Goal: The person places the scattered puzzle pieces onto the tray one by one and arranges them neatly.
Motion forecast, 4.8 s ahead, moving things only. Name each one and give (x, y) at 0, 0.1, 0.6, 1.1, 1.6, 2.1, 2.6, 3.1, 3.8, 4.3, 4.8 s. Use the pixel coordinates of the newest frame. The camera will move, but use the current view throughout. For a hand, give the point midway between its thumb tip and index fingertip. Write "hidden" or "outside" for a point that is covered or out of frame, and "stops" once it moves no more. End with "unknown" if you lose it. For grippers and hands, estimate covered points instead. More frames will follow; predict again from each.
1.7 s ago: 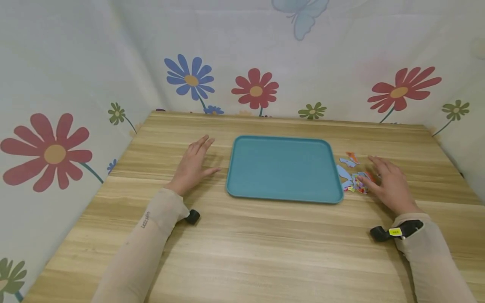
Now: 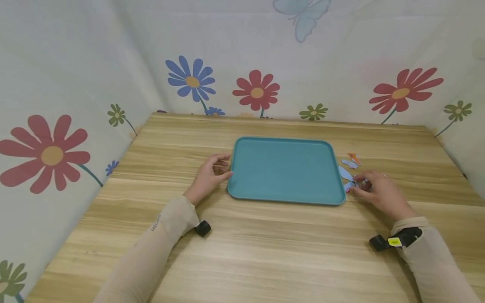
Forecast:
light blue puzzle piece with yellow and red patch: (349, 186) (349, 186) (350, 187) (350, 186) (352, 187) (352, 187) (358, 183) (357, 174) (321, 159) (296, 157) (277, 159)
right hand: (345, 185) (343, 186) (341, 186) (343, 187) (344, 187) (344, 186) (349, 184) (345, 174) (315, 160) (291, 157) (271, 160)

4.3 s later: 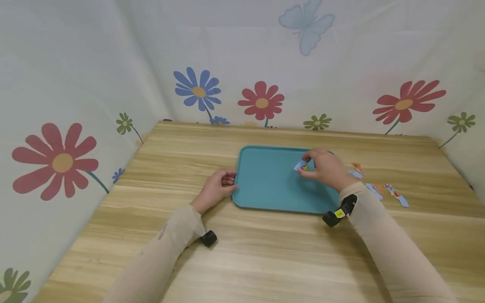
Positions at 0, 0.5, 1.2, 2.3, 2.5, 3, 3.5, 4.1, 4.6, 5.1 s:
light blue puzzle piece with yellow and red patch: (301, 166) (282, 167) (268, 171) stops
right hand: (295, 166) (275, 168) (262, 170) (266, 166) (269, 162) (280, 158) (296, 160) (319, 162) (331, 168) (338, 175)

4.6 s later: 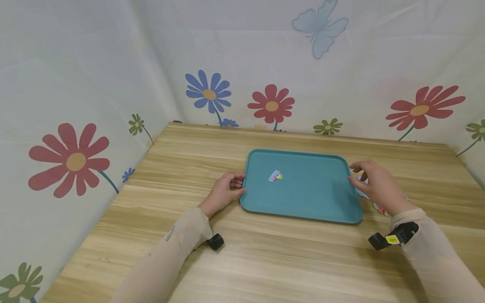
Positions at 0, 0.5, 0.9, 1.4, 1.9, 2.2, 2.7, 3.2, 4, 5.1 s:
plain light blue puzzle piece: (362, 193) (362, 193) (362, 193) (360, 189) (360, 188) (360, 188) (363, 184) (363, 176) (343, 168) (304, 172)
right hand: (342, 173) (349, 181) (350, 185) (349, 187) (348, 187) (349, 187) (353, 184) (351, 176) (334, 168) (296, 171)

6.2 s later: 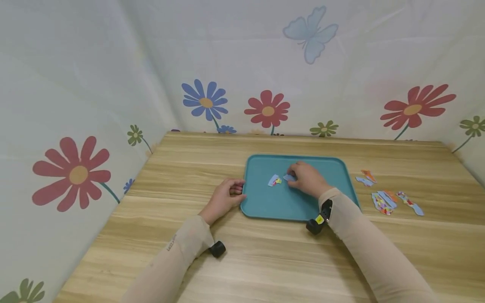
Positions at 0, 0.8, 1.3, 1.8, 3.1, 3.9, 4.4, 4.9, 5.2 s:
right hand: (283, 178) (286, 172) (291, 169) (301, 171) (357, 186) (367, 195) stops

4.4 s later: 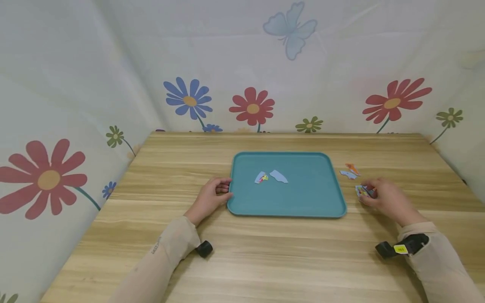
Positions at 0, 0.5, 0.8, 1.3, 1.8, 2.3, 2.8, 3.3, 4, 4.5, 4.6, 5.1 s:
multicolored patterned puzzle piece: (361, 193) (363, 193) (363, 192) (365, 192) (364, 189) (354, 179) (334, 173) (317, 171) (301, 173) (296, 174) stops
right hand: (352, 192) (352, 192) (352, 192) (353, 191) (352, 188) (342, 179) (323, 173) (307, 172) (293, 174) (288, 175) stops

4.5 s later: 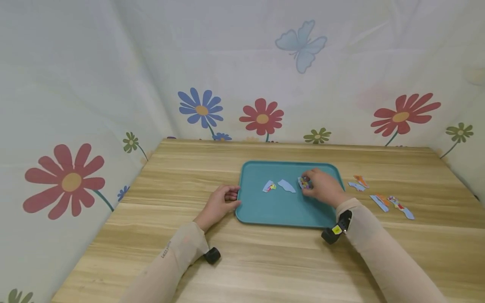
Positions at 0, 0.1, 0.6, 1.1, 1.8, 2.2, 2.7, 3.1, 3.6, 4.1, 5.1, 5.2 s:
right hand: (296, 183) (296, 183) (294, 184) (295, 184) (306, 179) (316, 175) (332, 174) (344, 180) (353, 185) (360, 192) (365, 201) (365, 200)

